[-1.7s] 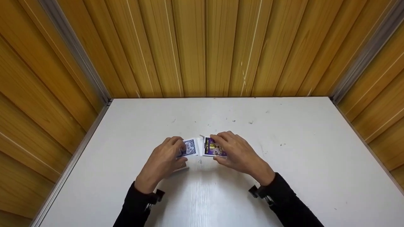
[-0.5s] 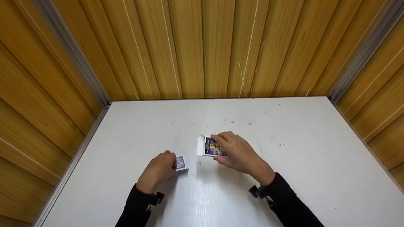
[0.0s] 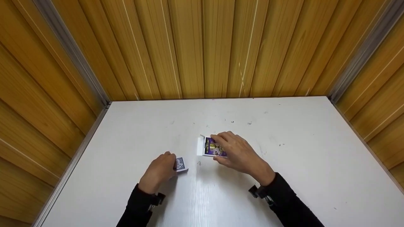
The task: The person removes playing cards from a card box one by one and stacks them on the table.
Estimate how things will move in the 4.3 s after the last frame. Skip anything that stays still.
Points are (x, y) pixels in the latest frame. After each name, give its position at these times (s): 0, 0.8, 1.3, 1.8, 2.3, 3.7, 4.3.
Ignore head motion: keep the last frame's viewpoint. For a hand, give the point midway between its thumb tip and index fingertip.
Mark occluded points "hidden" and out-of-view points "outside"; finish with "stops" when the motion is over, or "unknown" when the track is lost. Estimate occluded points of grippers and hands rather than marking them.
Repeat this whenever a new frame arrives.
purple card box: (215, 147) (215, 148) (215, 148) (214, 148) (214, 148) (209, 154) hidden
left hand: (178, 174) (177, 170) (176, 170) (175, 171) (178, 172) (199, 157) unknown
right hand: (216, 150) (215, 150) (215, 151) (215, 151) (215, 151) (209, 156) unknown

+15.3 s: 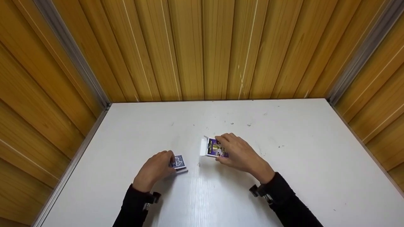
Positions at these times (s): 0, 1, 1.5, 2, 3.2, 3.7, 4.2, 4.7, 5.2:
purple card box: (217, 148) (217, 148) (217, 149) (216, 149) (209, 156) (209, 157) (211, 154) stops
left hand: (177, 171) (179, 174) (178, 171) (179, 171) (198, 158) (198, 161) (195, 156) (197, 162) (197, 162)
right hand: (219, 151) (218, 152) (218, 152) (218, 153) (210, 158) (209, 160) (211, 156) stops

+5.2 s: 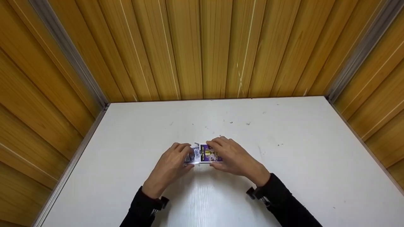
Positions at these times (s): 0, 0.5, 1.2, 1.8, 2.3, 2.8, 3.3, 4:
blue-backed playing card: (191, 156) (187, 152) (176, 156) (174, 164) (175, 165) (175, 165) (175, 166) hidden
left hand: (196, 162) (189, 159) (178, 164) (178, 171) stops

